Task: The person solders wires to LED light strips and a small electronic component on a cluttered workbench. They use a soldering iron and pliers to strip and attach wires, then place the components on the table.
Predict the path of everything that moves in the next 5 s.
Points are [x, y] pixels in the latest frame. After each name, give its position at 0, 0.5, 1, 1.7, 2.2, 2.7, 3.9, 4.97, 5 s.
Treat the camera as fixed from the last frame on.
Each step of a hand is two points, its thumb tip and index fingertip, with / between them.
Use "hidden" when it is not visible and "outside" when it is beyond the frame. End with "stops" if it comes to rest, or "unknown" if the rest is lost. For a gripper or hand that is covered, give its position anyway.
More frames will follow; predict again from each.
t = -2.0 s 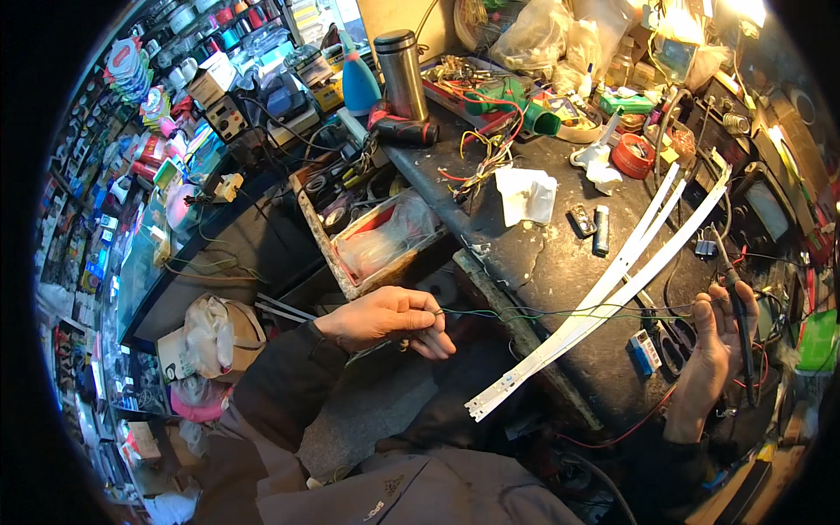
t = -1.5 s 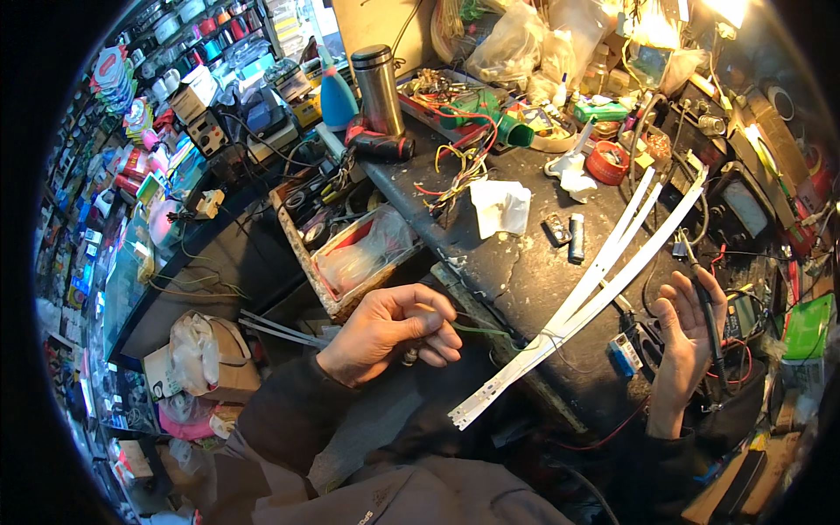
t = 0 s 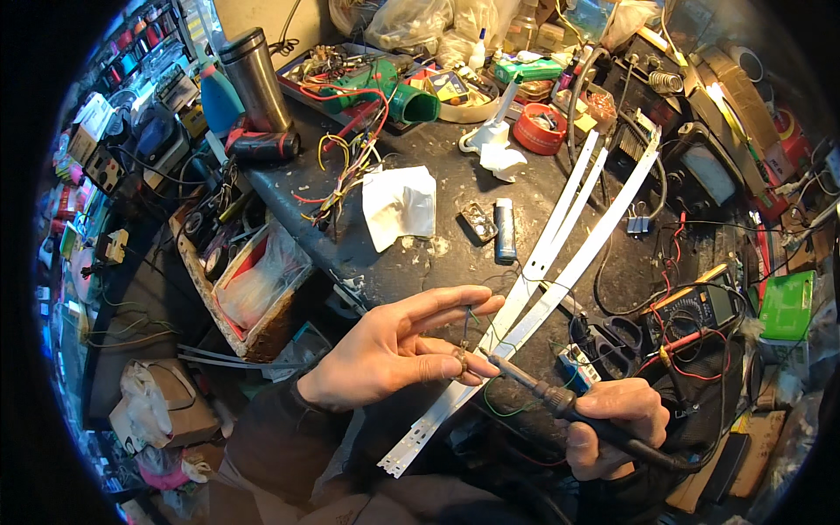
black soldering iron: [577, 411] [562, 411] [559, 411] [553, 412] [554, 411] [556, 412] [555, 412] [561, 414] [561, 414]
left hand: [463, 364]/[483, 289] [468, 369]/[489, 292] [471, 368]/[493, 290] [468, 374]/[491, 291] [480, 375]/[490, 290] stops
right hand: [561, 424]/[584, 395] [544, 427]/[564, 397] [542, 426]/[565, 401] [538, 421]/[559, 402] [540, 420]/[562, 400] [538, 425]/[561, 403] [537, 425]/[561, 405] [544, 431]/[567, 407] [544, 430]/[567, 407]

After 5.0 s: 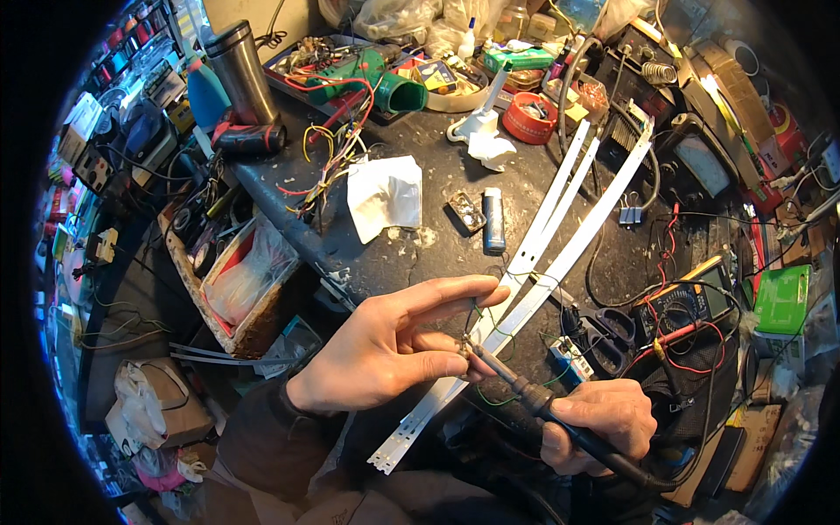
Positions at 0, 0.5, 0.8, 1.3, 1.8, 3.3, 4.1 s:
black soldering iron: [553, 409] [547, 408] [546, 406] [544, 410] [595, 391] [621, 341] hidden
left hand: [471, 370]/[486, 278] [466, 374]/[490, 285] [467, 369]/[491, 284] [467, 369]/[489, 280] [454, 290]/[486, 205] [499, 311]/[492, 281] [196, 313]/[198, 306]
right hand: [535, 426]/[558, 403] [532, 422]/[552, 399] [532, 418]/[551, 397] [529, 422]/[549, 402] [591, 406]/[613, 389] [594, 333]/[624, 323] [625, 271]/[641, 255]

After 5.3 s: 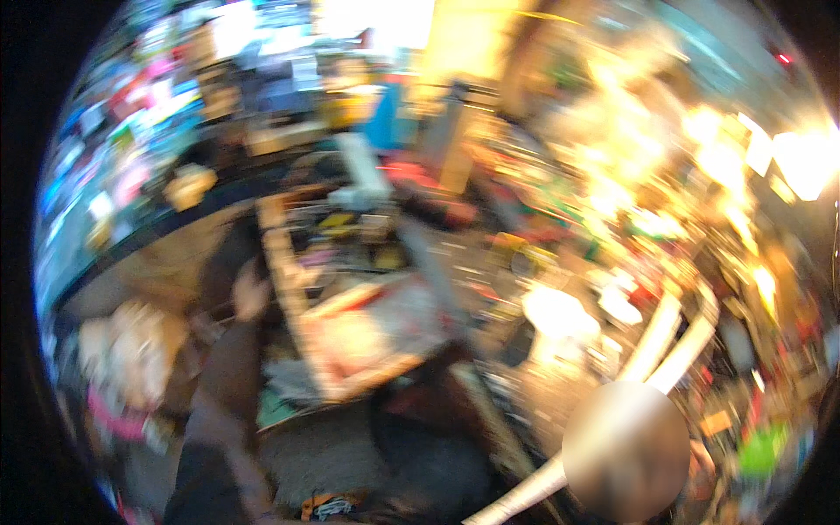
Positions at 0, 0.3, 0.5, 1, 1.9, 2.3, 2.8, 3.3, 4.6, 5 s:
black soldering iron: hidden [669, 453] [667, 473] [683, 475] [672, 473] [668, 479] [675, 470] [677, 473] [683, 471] [676, 479]
thin green and black wires: hidden hidden hidden [669, 478] [628, 507] [618, 511] [632, 502] [635, 500] [633, 502] [631, 508]
left hand: [272, 274]/[261, 258] [339, 415]/[343, 412] [591, 498]/[611, 479] [671, 484]/[685, 467] [640, 506]/[626, 512] [614, 516]/[598, 518] [631, 510]/[621, 502] [640, 505]/[626, 509] [627, 512]/[613, 512] [632, 510]/[618, 514]
right hand: [674, 439]/[688, 437] [653, 452]/[671, 452] [651, 465]/[674, 466] [681, 477]/[682, 464] [627, 499]/[655, 478] [627, 514]/[646, 483] [643, 496]/[661, 468] [632, 503]/[661, 477] [626, 501]/[668, 478] [628, 509]/[660, 488]

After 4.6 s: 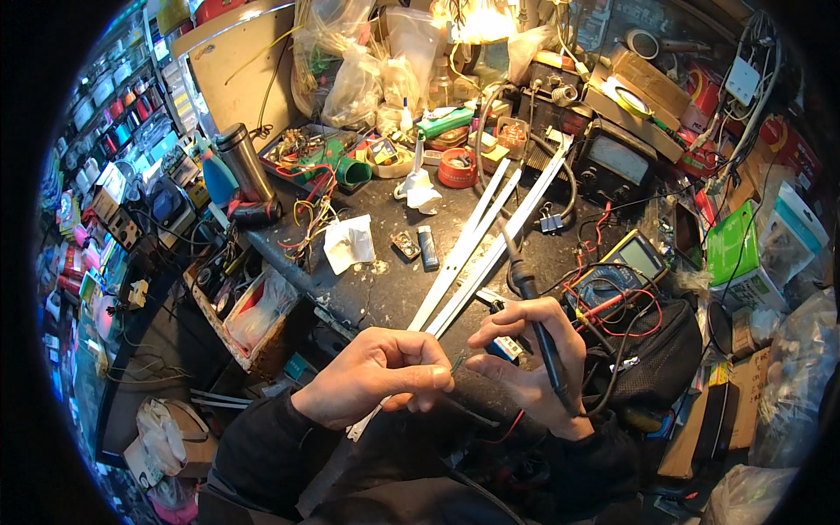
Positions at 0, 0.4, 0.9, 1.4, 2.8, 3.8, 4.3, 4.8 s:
black soldering iron: [534, 308] [522, 320] [517, 326] [541, 296] [351, 301] [353, 308] [338, 315] [359, 288]
thin green and black wires: [458, 362] [461, 372] [457, 383] [472, 389] [321, 419] [321, 415] [319, 407] [327, 393]
left hand: [443, 375]/[443, 381] [452, 372]/[450, 382] [452, 383]/[450, 393] [451, 403]/[465, 387] [231, 418]/[222, 390] [319, 431]/[329, 396] [328, 412]/[308, 385] [315, 394]/[345, 402]
right hand: [470, 367]/[499, 322] [468, 375]/[497, 338] [463, 389]/[482, 360] [483, 383]/[523, 351] [352, 392]/[346, 365] [342, 400]/[334, 400] [340, 399]/[325, 394] [349, 379]/[342, 366]

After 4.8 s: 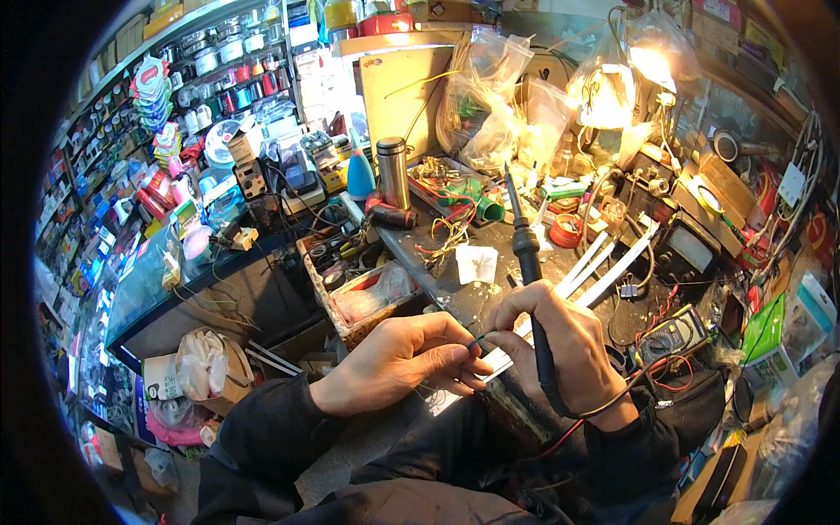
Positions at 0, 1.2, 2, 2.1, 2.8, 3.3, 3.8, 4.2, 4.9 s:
black soldering iron: [532, 276] [532, 278] [570, 264] [557, 267] [541, 274] [540, 270] [547, 268] [547, 268] [554, 261]
thin green and black wires: [475, 343] [472, 343] [447, 357] [459, 357] [483, 336] [484, 328] [488, 337] stops
left hand: [462, 344]/[476, 358] [464, 348]/[484, 352] [386, 406]/[417, 367] [382, 356]/[396, 322] [478, 344]/[477, 334] [478, 341]/[476, 328] [477, 357]/[482, 349] [478, 343]/[481, 336] [472, 359]/[468, 352]
right hand: [496, 336]/[509, 317] [502, 335]/[510, 320] [524, 329]/[548, 304] [517, 334]/[540, 311] [499, 335]/[513, 312] [495, 330]/[512, 305] [509, 327]/[524, 302] [507, 323]/[519, 300] [507, 328]/[528, 299]

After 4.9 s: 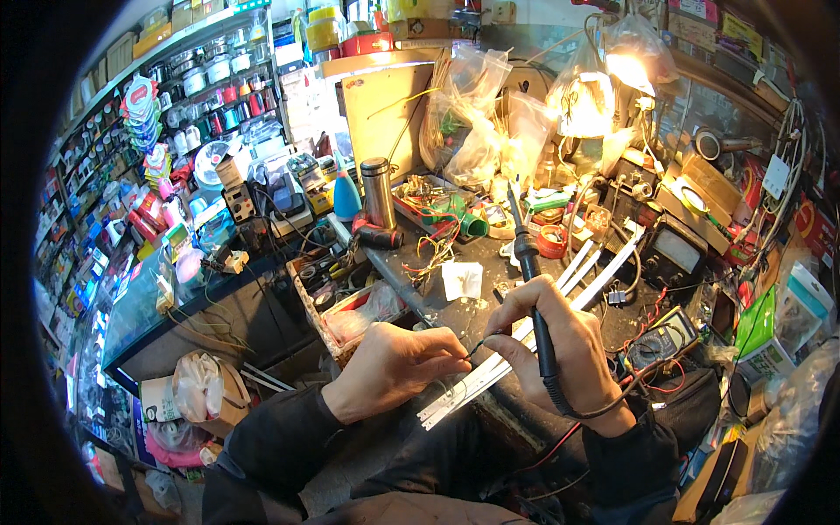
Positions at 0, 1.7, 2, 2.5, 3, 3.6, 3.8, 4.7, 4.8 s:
black soldering iron: [532, 276] [541, 274] [548, 268] [548, 268] [567, 261] [564, 261] [561, 262] [582, 254] [576, 254]
thin green and black wires: [472, 350] [467, 334] [469, 338] [469, 340] [472, 324] [473, 333] [473, 323] [483, 326] [485, 333]
left hand: [458, 374]/[455, 367] [451, 341]/[461, 349] [454, 353]/[465, 346] [451, 356]/[450, 350] [451, 340]/[461, 344] [451, 358]/[449, 353] [455, 343]/[461, 342] [454, 347]/[464, 347] [461, 357]/[463, 353]
right hand: [489, 343]/[507, 314] [500, 332]/[517, 309] [509, 326]/[526, 303] [506, 328]/[525, 304] [521, 314]/[540, 289] [520, 316]/[539, 291] [519, 317]/[539, 292] [532, 308]/[558, 284] [528, 312]/[553, 287]

